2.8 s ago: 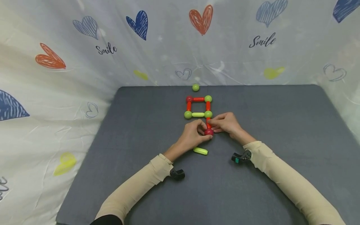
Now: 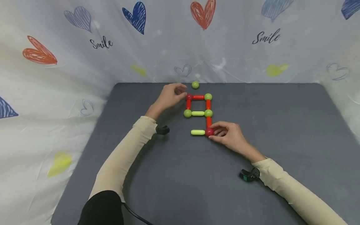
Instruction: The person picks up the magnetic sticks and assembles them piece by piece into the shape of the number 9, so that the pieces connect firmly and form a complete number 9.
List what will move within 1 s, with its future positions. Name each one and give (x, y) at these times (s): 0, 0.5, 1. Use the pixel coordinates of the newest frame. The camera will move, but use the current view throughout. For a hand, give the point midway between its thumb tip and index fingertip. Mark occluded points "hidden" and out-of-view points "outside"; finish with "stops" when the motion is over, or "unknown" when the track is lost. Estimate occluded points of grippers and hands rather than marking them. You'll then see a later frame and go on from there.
left hand: (185, 92) (197, 80) (195, 83)

